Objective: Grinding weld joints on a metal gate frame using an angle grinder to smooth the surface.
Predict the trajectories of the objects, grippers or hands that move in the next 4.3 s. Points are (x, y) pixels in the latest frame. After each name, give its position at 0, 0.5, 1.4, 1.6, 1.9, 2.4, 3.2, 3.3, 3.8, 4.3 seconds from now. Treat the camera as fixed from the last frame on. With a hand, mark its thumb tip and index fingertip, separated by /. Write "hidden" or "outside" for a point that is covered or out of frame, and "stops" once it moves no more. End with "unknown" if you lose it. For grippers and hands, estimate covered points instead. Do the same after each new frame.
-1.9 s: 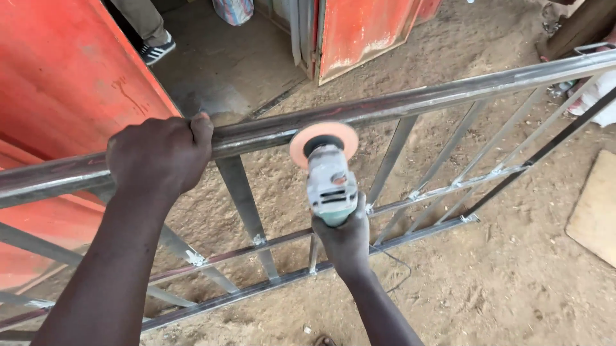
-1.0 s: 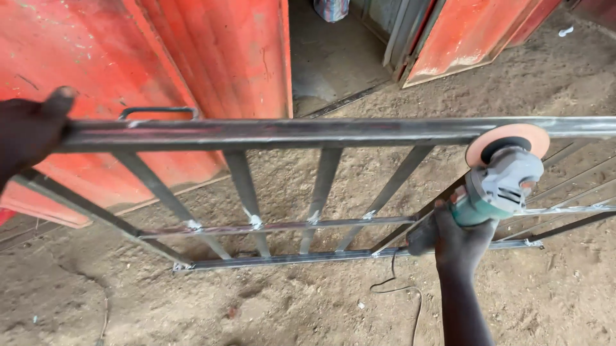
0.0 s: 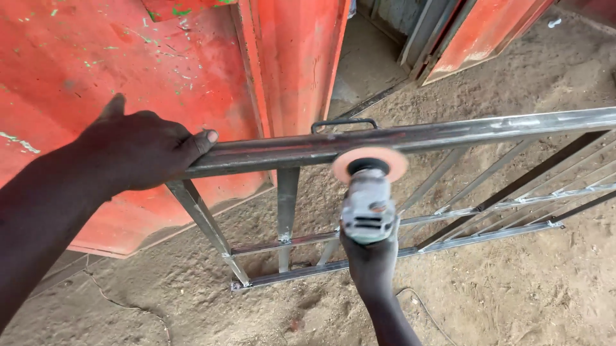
teal and grey angle grinder: (369, 207) (333, 207) (229, 228) (198, 231) (203, 232) (267, 277) (187, 258) (182, 252) (177, 233) (201, 236)
left hand: (212, 138)/(175, 177) (145, 56)/(202, 90) (64, 43)/(170, 58) (53, 33)/(166, 55) (40, 24)/(166, 55) (137, 136)/(200, 136) (230, 207)/(228, 236) (232, 208)/(230, 235) (227, 204)/(230, 224) (223, 203)/(226, 225)
right hand: (390, 213)/(374, 200) (299, 229)/(340, 211) (222, 255)/(254, 218) (199, 256)/(224, 223) (177, 256)/(222, 230) (212, 308)/(279, 275) (141, 318)/(207, 287) (139, 311)/(193, 296) (134, 293)/(191, 273) (162, 295)/(213, 277)

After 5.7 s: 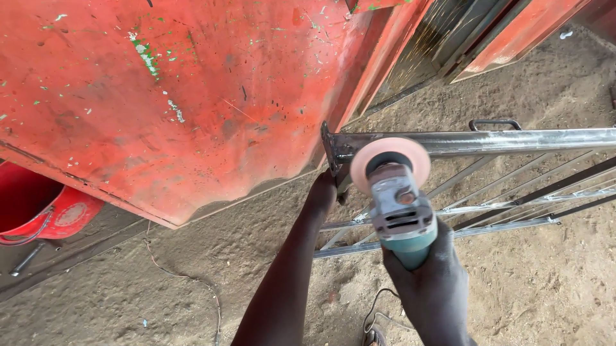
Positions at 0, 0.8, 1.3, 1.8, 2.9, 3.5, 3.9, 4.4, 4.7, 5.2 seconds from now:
teal and grey angle grinder: (400, 211) (411, 308) (379, 275) (358, 273) (347, 260) (354, 266) (355, 265) (393, 230) (398, 232) (364, 259)
left hand: (340, 179)/(346, 192) (317, 176)/(343, 202) (517, 205)/(456, 151) (527, 177)/(450, 180) (520, 160)/(442, 164) (520, 153)/(452, 161) (503, 142)/(455, 135) (502, 137)/(444, 150) (501, 138)/(442, 150) (498, 139)/(447, 143)
right hand: (386, 252)/(424, 221) (406, 330)/(401, 320) (378, 277)/(368, 285) (360, 269)/(344, 270) (346, 254)/(337, 264) (353, 262)/(341, 270) (353, 262)/(344, 268) (394, 231)/(377, 231) (400, 239)/(386, 239) (365, 261)/(353, 261)

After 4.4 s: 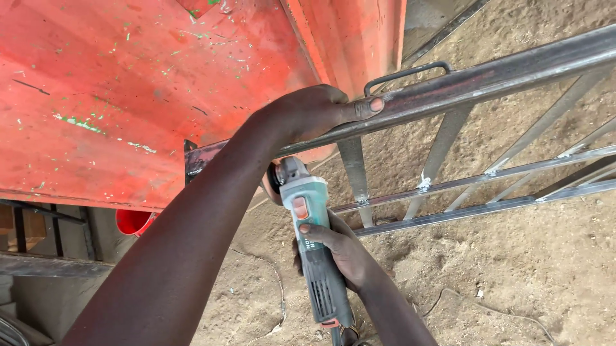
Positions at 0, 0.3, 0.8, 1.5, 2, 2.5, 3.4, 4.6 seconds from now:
teal and grey angle grinder: (309, 226) (308, 230) (328, 249) (342, 285) (346, 270) (356, 265) (341, 236) (343, 243)
left hand: (384, 103)/(339, 130) (384, 104)/(339, 131) (381, 107)/(330, 125) (371, 81)/(321, 110) (301, 134)/(289, 138) (248, 171)/(234, 178) (281, 128)/(277, 141) (278, 120)/(275, 130)
right hand: (299, 230)/(296, 228) (300, 239)/(297, 237) (323, 252)/(320, 251) (336, 289)/(332, 299) (342, 268)/(336, 277) (351, 267)/(341, 275) (335, 232)/(334, 238) (339, 247)/(337, 245)

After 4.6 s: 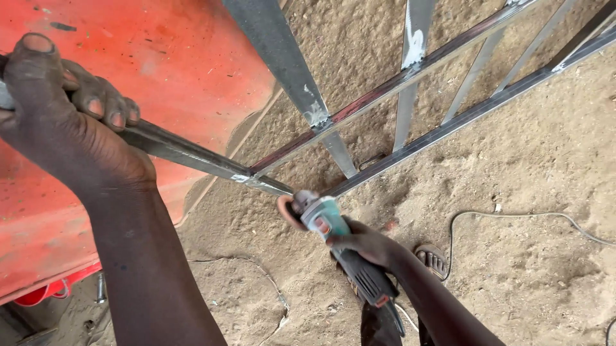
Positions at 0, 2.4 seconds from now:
teal and grey angle grinder: (332, 233) (334, 218)
left hand: (51, 56)/(68, 89) (76, 99)/(76, 119)
right hand: (329, 244)/(325, 235) (331, 226)/(326, 215)

